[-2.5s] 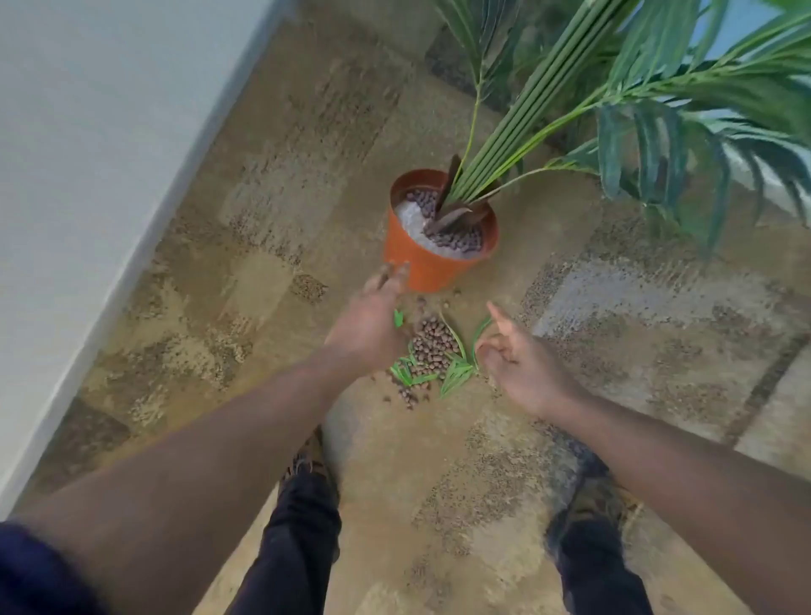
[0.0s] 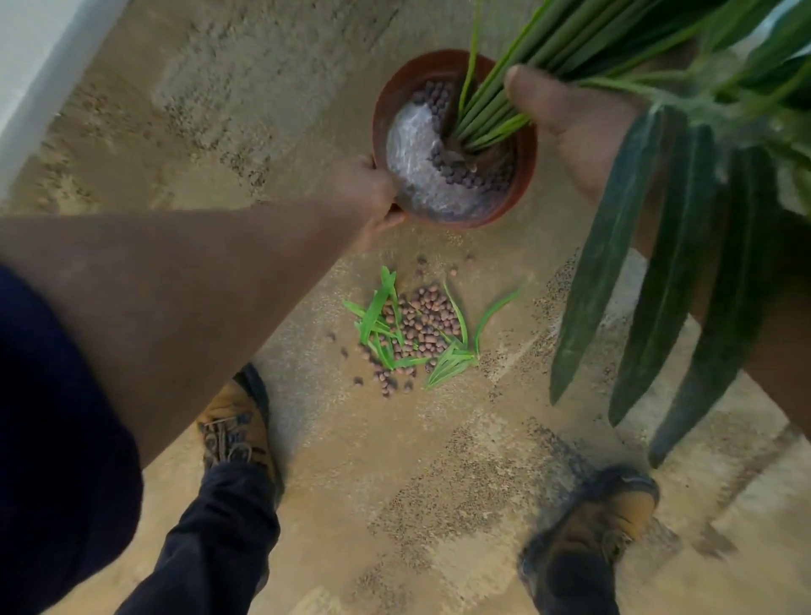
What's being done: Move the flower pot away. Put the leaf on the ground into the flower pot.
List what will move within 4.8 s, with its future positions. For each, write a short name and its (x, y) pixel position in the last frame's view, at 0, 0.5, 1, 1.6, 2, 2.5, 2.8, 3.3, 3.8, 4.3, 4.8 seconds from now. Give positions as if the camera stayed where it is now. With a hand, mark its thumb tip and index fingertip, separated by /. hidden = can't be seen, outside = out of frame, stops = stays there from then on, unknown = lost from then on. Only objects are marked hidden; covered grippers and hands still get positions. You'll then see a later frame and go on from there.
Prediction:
narrow green leaf: hidden hidden (362, 350) (369, 334) (387, 299) (391, 181) (394, 131) (394, 161) stops
long narrow green leaf: (457, 313) (457, 313) (457, 313) (451, 315) (446, 322) (444, 205) (427, 133) (409, 154) stops
curved green leaf: (495, 309) (495, 309) (495, 309) (495, 309) (495, 309) (495, 309) (495, 309) (495, 309) (495, 309) (485, 311) (445, 275)
slender green leaf: hidden hidden hidden hidden hidden (357, 326) (357, 326) (357, 326) (357, 326) (355, 328) (375, 308)

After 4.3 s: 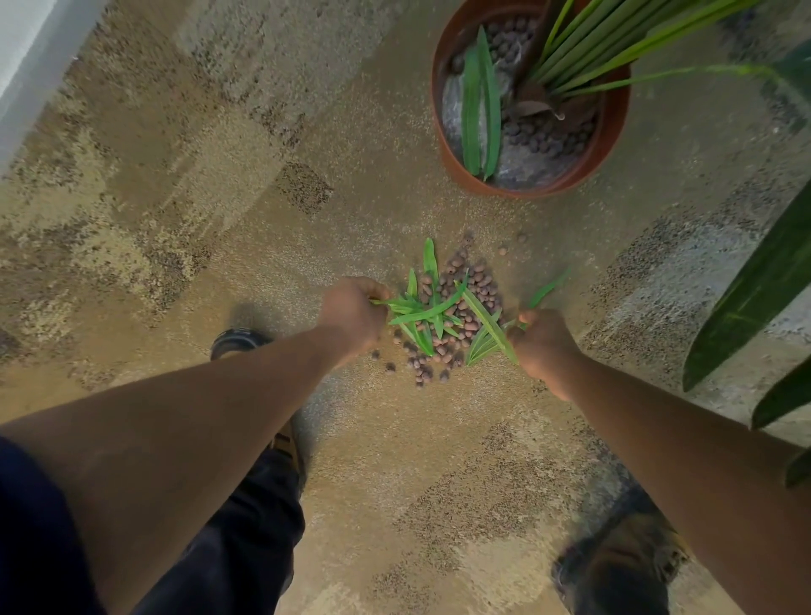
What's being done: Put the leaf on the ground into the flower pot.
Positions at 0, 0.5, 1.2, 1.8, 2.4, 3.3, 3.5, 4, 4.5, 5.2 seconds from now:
curved green leaf: (541, 294) (514, 243) (491, 152) (482, 151) (482, 151) (482, 151) hidden hidden hidden hidden
slender green leaf: (400, 306) (439, 278) (480, 97) (465, 129) (465, 129) (465, 129) hidden hidden hidden hidden
pale green leaf: (488, 322) (488, 322) (488, 322) (477, 308) (503, 299) (529, 152) (543, 112) (540, 131) (496, 110) (503, 131)
pointed green leaf: hidden hidden (413, 286) (413, 284) (414, 307) (453, 216) (471, 144) (486, 117) (476, 83) (482, 79)
left hand: (378, 307)/(390, 301) (385, 242)/(399, 252) (462, 140)/(487, 100) (408, 337)/(432, 311) (400, 318)/(406, 320) (415, 203)/(419, 202) (418, 122)/(431, 122) (436, 100)/(468, 92) (445, 145)/(445, 94) (443, 226)/(466, 128)
right hand: (514, 331)/(520, 318) (509, 281)/(510, 283) (519, 197)/(505, 143) (493, 360)/(472, 332) (499, 334)/(498, 331) (523, 212)/(507, 211) (539, 176)/(526, 176) (586, 158)/(571, 169) (515, 182)/(499, 133) (524, 216)/(521, 164)

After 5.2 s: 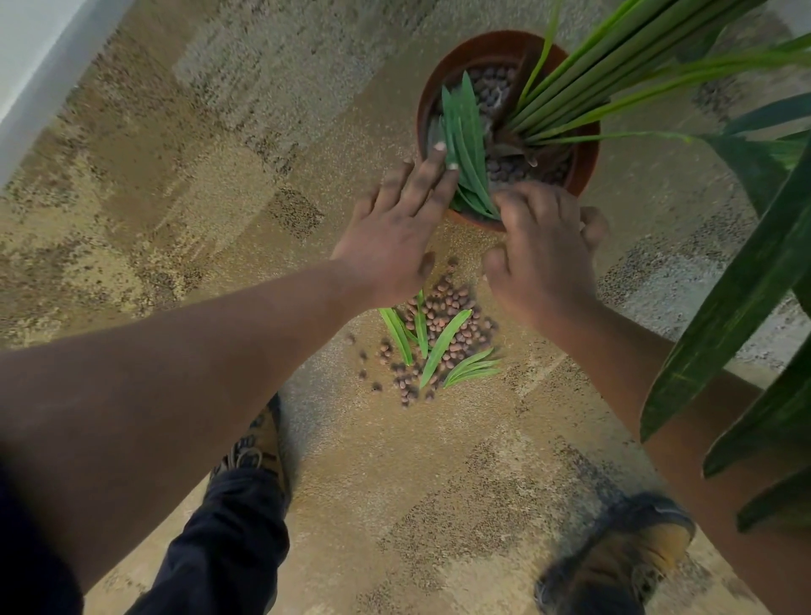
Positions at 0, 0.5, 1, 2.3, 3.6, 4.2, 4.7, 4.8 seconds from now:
long bright green leaf: (444, 345) (444, 345) (435, 349) (488, 158) (466, 171) stops
bright green leaf: (398, 334) (397, 327) (399, 321) (461, 150) (451, 170) hidden hidden hidden
left hand: (428, 256)/(448, 168) (383, 334)/(397, 305) (386, 311)/(387, 301) (435, 133)/(446, 109) (410, 242)/(421, 200) (412, 330)/(421, 280) (419, 318)/(429, 273) (418, 320)/(429, 275)
right hand: (502, 250)/(500, 201) (463, 336)/(455, 297) (465, 337)/(463, 310) (526, 213)/(533, 199) (510, 281)/(501, 278) (491, 372)/(483, 345) (483, 333)/(486, 329) (482, 328)/(485, 321)

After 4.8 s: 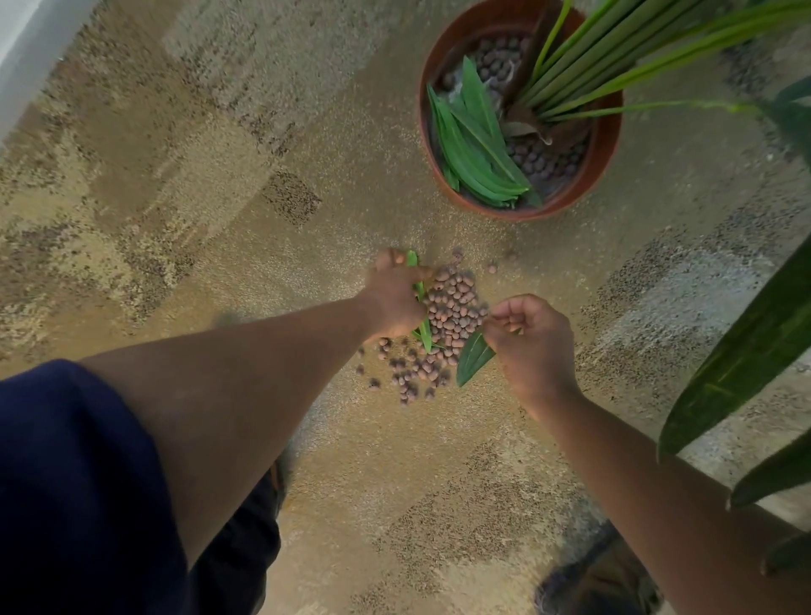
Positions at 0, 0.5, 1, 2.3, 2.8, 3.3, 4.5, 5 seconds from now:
thin wavy green leaf: (421, 299) (406, 274) (464, 153) (472, 128) (479, 147) (479, 147) hidden hidden
broad ribbed green leaf: (475, 356) (490, 324) (539, 200) (510, 155) (502, 156) stops
thin curved green leaf: (413, 329) (413, 329) (413, 329) (413, 329) (413, 329) (413, 329) (406, 326) (469, 180)
left hand: (419, 314)/(432, 267) (411, 283)/(409, 263) (424, 139)/(418, 101) (458, 120)/(441, 85) (444, 185)/(451, 167) (419, 227)/(453, 155) (387, 300)/(385, 297) (421, 162)/(431, 144)
right hand: (487, 324)/(490, 317) (493, 303)/(498, 291) (573, 187)/(592, 172) (525, 177)/(529, 141) (493, 242)/(491, 190) (486, 309)/(473, 282) (426, 344)/(433, 318) (487, 243)/(486, 234)

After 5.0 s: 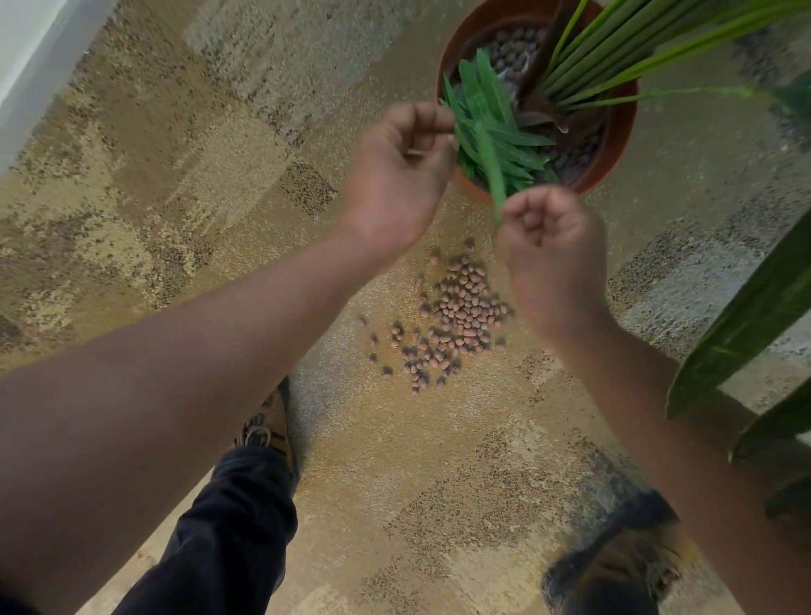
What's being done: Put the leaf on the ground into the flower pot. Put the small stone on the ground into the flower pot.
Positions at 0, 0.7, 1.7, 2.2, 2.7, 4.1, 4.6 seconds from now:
thin curved green leaf: (490, 165) (492, 121) stops
handful of small brown stones: hidden (490, 319) (494, 309) (560, 175) (549, 174) (513, 170) hidden
handful of small brown stones: hidden (424, 309) (438, 302) (440, 291) (485, 160) (477, 161) (477, 161)
handful of small brown stones: hidden hidden hidden hidden hidden (482, 314) (544, 203)
handful of small brown stones: hidden hidden hidden hidden hidden (424, 308) (474, 154)
left hand: (440, 151)/(450, 133) (411, 319)/(420, 279) (435, 317)/(450, 301) (442, 289)/(449, 290) (494, 159)/(500, 141) (402, 310)/(428, 304) (463, 160)/(487, 138)
right hand: (503, 230)/(503, 220) (482, 335)/(490, 299) (481, 310)/(484, 296) (534, 184)/(545, 168) (525, 180)/(532, 156) (478, 318)/(477, 315) (510, 198)/(519, 187)

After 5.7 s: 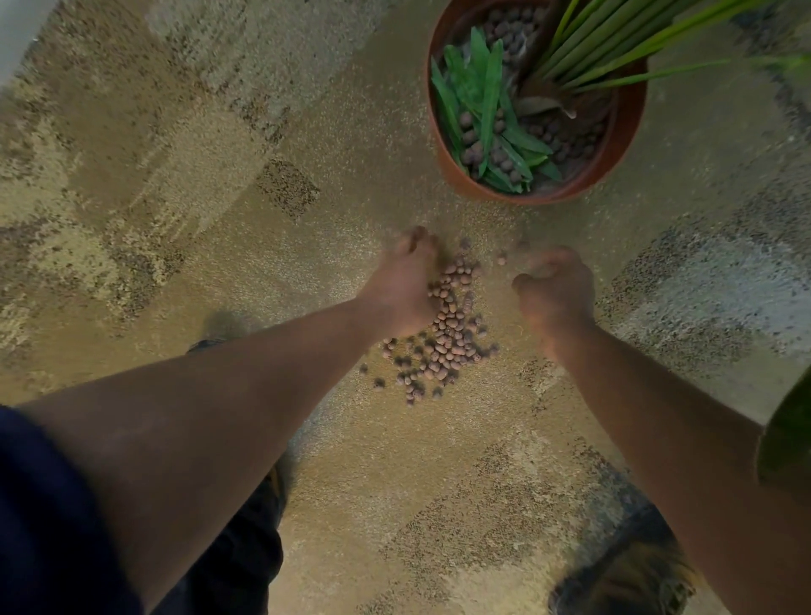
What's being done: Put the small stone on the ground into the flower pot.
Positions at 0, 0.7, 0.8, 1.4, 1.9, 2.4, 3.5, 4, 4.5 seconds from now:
handful of small brown stones: hidden (486, 304) (489, 301) (498, 295) (567, 181) (506, 153) hidden hidden hidden
handful of small brown stones: (451, 275) (453, 290) (452, 289) (427, 291) (494, 154) (491, 142) hidden hidden hidden
handful of small brown stones: hidden hidden hidden hidden hidden hidden (463, 320) (469, 325) (521, 243)
handful of small brown stones: hidden hidden hidden hidden hidden hidden (369, 347) (380, 336) (424, 227)
left hand: (428, 302)/(446, 234) (429, 320)/(461, 288) (428, 316)/(459, 289) (429, 293)/(437, 298) (504, 158)/(518, 124) (377, 270)/(382, 247) (361, 348)/(376, 342) (364, 340)/(388, 338) (433, 236)/(446, 221)
right hand: (516, 281)/(527, 250) (491, 301)/(481, 288) (491, 299)/(480, 288) (485, 288)/(480, 283) (547, 161)/(535, 146) (493, 275)/(498, 248) (468, 318)/(459, 312) (466, 328)/(458, 318) (482, 250)/(486, 232)

